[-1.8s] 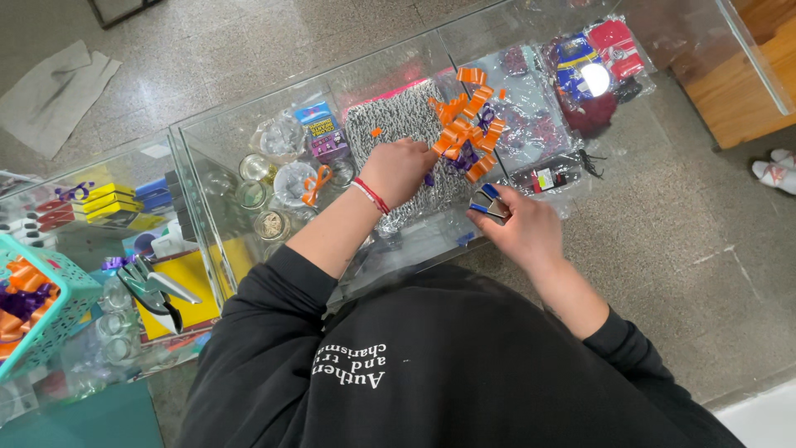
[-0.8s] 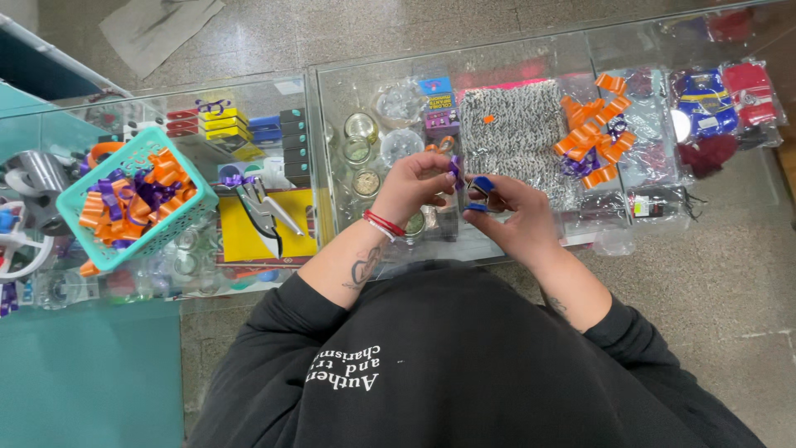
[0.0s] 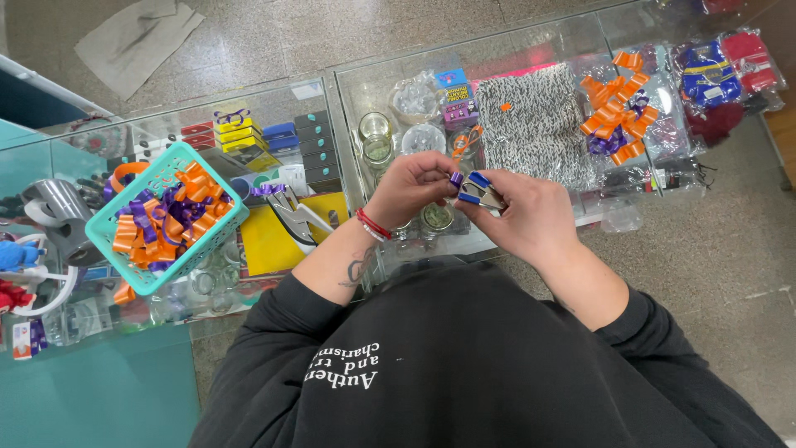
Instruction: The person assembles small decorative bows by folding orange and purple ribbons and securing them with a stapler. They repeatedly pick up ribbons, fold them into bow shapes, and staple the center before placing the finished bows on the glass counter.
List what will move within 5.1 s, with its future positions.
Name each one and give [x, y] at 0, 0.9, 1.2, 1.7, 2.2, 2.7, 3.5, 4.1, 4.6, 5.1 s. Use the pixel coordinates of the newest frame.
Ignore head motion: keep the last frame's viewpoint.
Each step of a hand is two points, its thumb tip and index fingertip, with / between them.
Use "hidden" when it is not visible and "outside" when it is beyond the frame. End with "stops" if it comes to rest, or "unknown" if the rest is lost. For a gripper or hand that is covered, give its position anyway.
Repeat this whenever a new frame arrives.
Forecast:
blue and metal staple remover: [479, 190] [480, 188] [479, 184] [473, 189] [472, 191] [471, 194] [468, 196] [487, 195] [526, 204] [607, 193]
purple ribbon bow: [455, 178] [457, 175] [455, 171] [448, 174] [448, 180] [447, 181] [446, 177] [410, 151] [433, 140] [437, 149]
left hand: [458, 187]/[461, 174] [464, 184]/[466, 168] [460, 179]/[463, 164] [457, 179]/[459, 166] [459, 185]/[457, 171] [460, 187]/[458, 174] [453, 184]/[455, 169] [409, 159]/[419, 143] [442, 147]/[432, 136] [575, 121]/[576, 121]
right hand: [461, 201]/[474, 180] [467, 199]/[476, 181] [466, 195]/[476, 175] [457, 202]/[468, 172] [457, 202]/[464, 178] [457, 201]/[461, 185] [449, 206]/[460, 177] [470, 209]/[486, 185] [508, 217]/[525, 203] [588, 206]/[603, 193]

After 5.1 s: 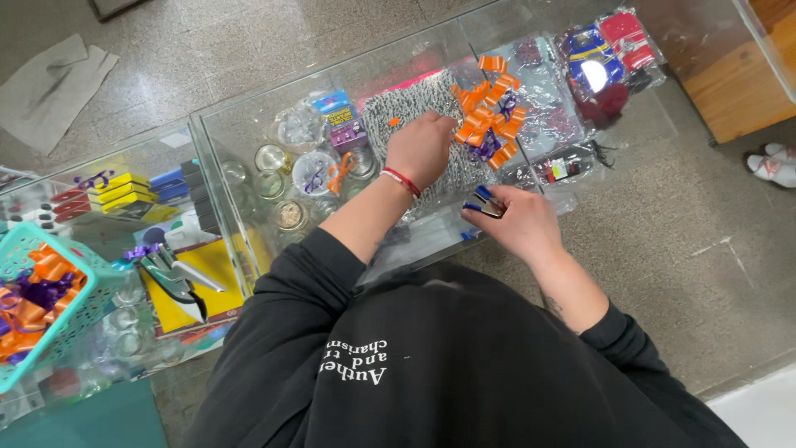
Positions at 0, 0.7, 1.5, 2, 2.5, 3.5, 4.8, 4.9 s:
blue and metal staple remover: [485, 203] [497, 186] [359, 241] [335, 236] [341, 220] [330, 223] stops
orange ribbon bow: [474, 128] [458, 147] [323, 211] [318, 206] [314, 200] [307, 202] [297, 211] [298, 211]
left hand: [446, 134]/[450, 132] [454, 152]/[453, 147] [309, 201]/[331, 216] [314, 218]/[318, 211] [318, 217]/[319, 209] [309, 211]/[317, 213] [304, 220]/[311, 234] [305, 220]/[312, 233]
right hand: [468, 218]/[483, 202] [479, 201]/[484, 183] [346, 259]/[342, 228] [321, 250]/[321, 219] [326, 234]/[340, 210] [316, 230]/[327, 205] [315, 234]/[324, 216] [318, 236]/[324, 216]

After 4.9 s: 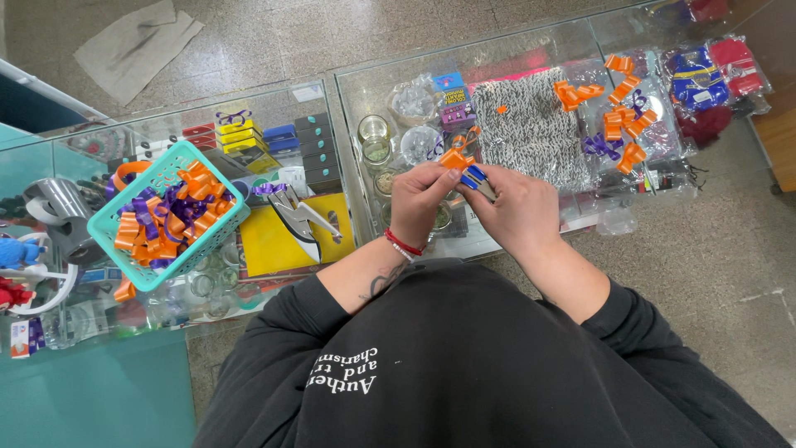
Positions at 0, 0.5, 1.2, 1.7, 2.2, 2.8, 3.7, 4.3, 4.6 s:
blue and metal staple remover: [476, 180] [475, 178] [495, 189] [554, 197] [613, 195] [599, 177] [474, 187] stops
orange ribbon bow: [455, 161] [452, 160] [429, 144] [443, 141] [427, 146] stops
orange ribbon bow: [567, 95] [567, 95] [567, 95] [567, 95] [579, 92] [562, 125] [448, 181] [454, 180] [454, 188]
orange ribbon bow: [591, 91] [591, 91] [591, 91] [591, 91] [595, 89] [569, 160] [565, 179] stops
left hand: [459, 170]/[460, 185] [457, 170]/[458, 181] [429, 153]/[425, 157] [452, 146]/[431, 155] [588, 101]/[571, 83] [563, 133]/[557, 125] [453, 193]/[451, 181] [447, 181]/[448, 185] [447, 188]/[453, 187]
right hand: [463, 189]/[473, 171] [462, 186]/[475, 167] [481, 201]/[499, 175] [537, 208]/[550, 189] [598, 203]/[612, 186] [580, 190]/[594, 170] [462, 202]/[470, 168] stops

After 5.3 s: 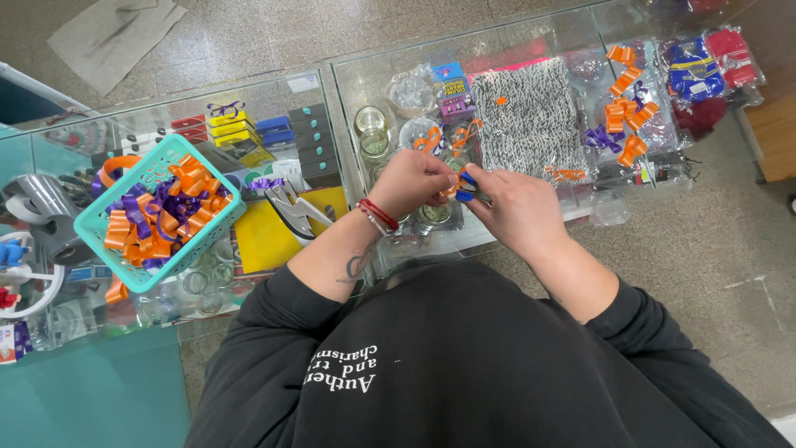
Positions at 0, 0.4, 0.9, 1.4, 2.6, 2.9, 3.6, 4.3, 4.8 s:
blue and metal staple remover: [470, 189] [468, 190] [468, 186] [468, 188] [482, 188] [517, 193] [603, 184] [575, 178] [499, 198]
orange ribbon bow: [451, 187] [454, 184] [449, 183] [448, 184] [432, 144] [440, 122] [448, 133] stops
orange ribbon bow: [568, 174] [568, 174] [568, 174] [568, 174] [568, 174] [568, 174] [575, 175] [571, 150] [498, 170]
left hand: [451, 181]/[456, 180] [453, 180]/[457, 178] [444, 178]/[451, 175] [443, 180]/[450, 176] [427, 161]/[432, 157] [434, 144]/[430, 134] [557, 183]/[551, 168] [551, 154]/[539, 156] [467, 149]/[475, 165]
right hand: [471, 197]/[470, 170] [468, 196]/[466, 177] [467, 196]/[469, 169] [469, 201]/[467, 168] [476, 199]/[481, 168] [507, 208]/[515, 175] [583, 192]/[592, 173] [559, 197]/[567, 162] [495, 203]/[500, 183]

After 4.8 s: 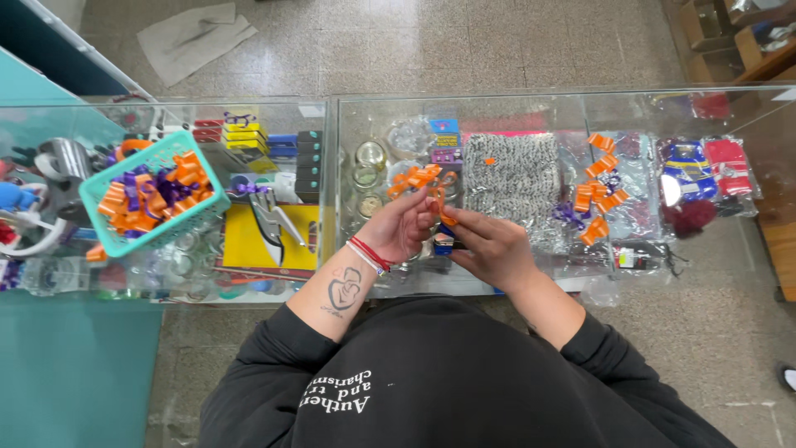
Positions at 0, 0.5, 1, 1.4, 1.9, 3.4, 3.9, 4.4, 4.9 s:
blue and metal staple remover: [445, 240] [416, 236] [399, 241] [396, 244] [395, 244] [388, 246] stops
orange ribbon bow: [443, 213] [378, 215] [372, 228] [373, 234] [374, 234] [370, 244] stops
left hand: [430, 190]/[435, 207] [379, 207]/[381, 215] [386, 233]/[385, 236] [374, 229]/[378, 236] [369, 231]/[378, 234] [367, 237]/[373, 246] stops
right hand: [442, 244]/[448, 226] [403, 248]/[408, 213] [395, 252]/[395, 220] [391, 255]/[393, 223] [393, 256]/[391, 223] [394, 259]/[390, 231] stops

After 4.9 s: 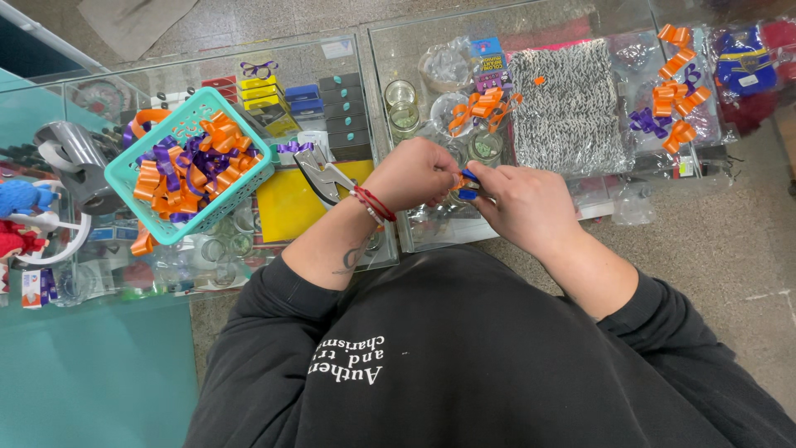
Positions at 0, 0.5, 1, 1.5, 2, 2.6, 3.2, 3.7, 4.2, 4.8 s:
blue and metal staple remover: [470, 185] [476, 180] [470, 181] [468, 181] [468, 180] [480, 174] [531, 180] [641, 155] [684, 141] [628, 144]
orange ribbon bow: [459, 183] [460, 174] [454, 175] [454, 175] [456, 169] [446, 147] [438, 104] [447, 119] stops
purple ribbon bow: [649, 122] [649, 122] [649, 122] [649, 122] [649, 122] [649, 122] [649, 122] [649, 122] [654, 126] [618, 126]
left hand: [449, 178]/[456, 186] [445, 173]/[453, 179] [445, 172]/[452, 177] [444, 171]/[453, 177] [443, 169]/[451, 174] [437, 154]/[442, 155] [433, 116]/[429, 123] [587, 129]/[587, 124] [633, 138]/[630, 125] [616, 138]/[618, 118]
right hand: [481, 201]/[471, 170] [481, 196]/[476, 159] [481, 195]/[468, 159] [478, 192]/[467, 163] [478, 192]/[468, 164] [479, 189]/[477, 153] [517, 194]/[528, 167] [620, 159]/[633, 145] [679, 144]/[667, 137] [627, 156]/[611, 136]

